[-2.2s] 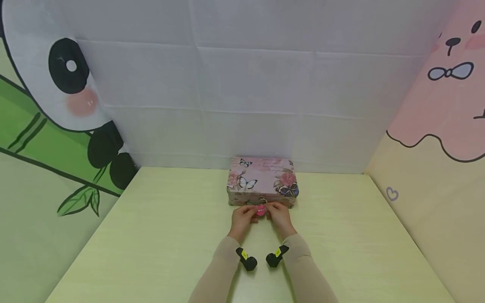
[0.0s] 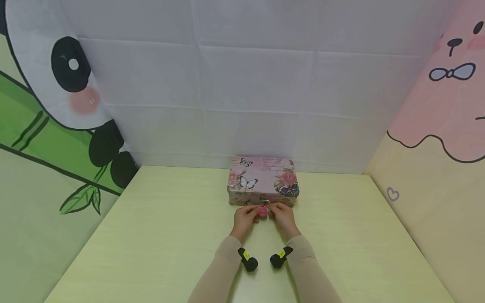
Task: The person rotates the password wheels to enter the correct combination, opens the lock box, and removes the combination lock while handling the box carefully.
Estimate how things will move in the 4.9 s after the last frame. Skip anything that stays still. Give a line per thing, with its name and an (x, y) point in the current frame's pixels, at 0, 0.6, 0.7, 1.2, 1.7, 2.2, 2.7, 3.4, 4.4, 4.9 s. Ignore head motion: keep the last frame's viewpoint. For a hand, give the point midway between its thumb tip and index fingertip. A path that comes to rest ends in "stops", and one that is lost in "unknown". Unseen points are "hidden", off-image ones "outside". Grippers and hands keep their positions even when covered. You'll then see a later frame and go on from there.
pink combination padlock: (264, 210) (266, 213) (267, 213) (272, 216) (278, 221) (284, 229) (292, 235) (303, 244) (307, 250) (307, 251)
left hand: (254, 207) (257, 209) (257, 210) (262, 213) (267, 219) (275, 227) (283, 233) (294, 243) (297, 250) (296, 251)
right hand: (261, 207) (263, 207) (263, 207) (268, 210) (274, 215) (280, 222) (288, 229) (298, 238) (302, 243) (302, 243)

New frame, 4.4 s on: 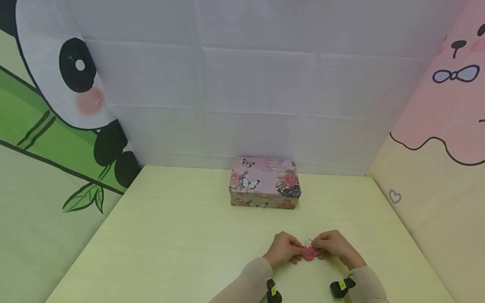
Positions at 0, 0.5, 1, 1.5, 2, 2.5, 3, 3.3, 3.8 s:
left hand: (298, 251) (298, 252) (297, 252) (297, 252) (296, 252) (296, 252) (292, 247) (276, 236) (255, 227)
right hand: (304, 244) (303, 245) (303, 246) (303, 246) (303, 246) (303, 246) (301, 241) (299, 237) (294, 235)

